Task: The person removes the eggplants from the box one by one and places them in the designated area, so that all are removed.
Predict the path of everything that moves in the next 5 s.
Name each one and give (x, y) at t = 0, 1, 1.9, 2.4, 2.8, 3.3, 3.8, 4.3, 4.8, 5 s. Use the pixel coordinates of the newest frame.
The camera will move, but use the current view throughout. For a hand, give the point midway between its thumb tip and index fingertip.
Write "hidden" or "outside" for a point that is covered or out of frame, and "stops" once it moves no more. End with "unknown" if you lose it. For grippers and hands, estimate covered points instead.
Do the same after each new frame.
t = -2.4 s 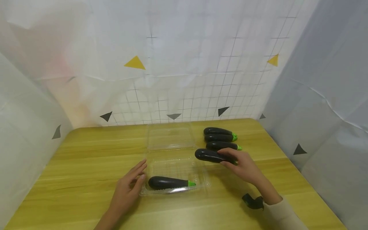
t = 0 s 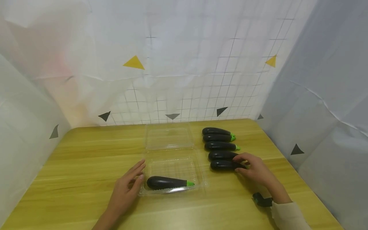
right hand: (239, 165) (217, 150) (186, 151) (177, 159) (173, 167) (171, 172) (170, 180) (170, 180) (169, 175) (170, 173)

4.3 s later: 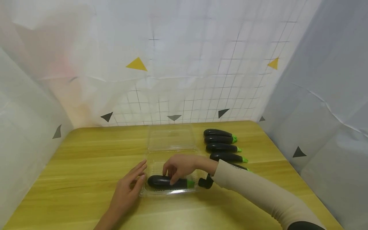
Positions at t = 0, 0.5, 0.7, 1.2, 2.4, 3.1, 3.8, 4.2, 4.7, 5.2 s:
dark purple eggplant with green stem: (170, 183) (170, 178) (171, 177) (174, 170) (192, 162) (205, 164) (217, 170) (224, 174) (229, 176) (231, 179)
right hand: (171, 181) (170, 176) (172, 174) (175, 166) (195, 159) (208, 161) (220, 167) (229, 171) (234, 173) (235, 177)

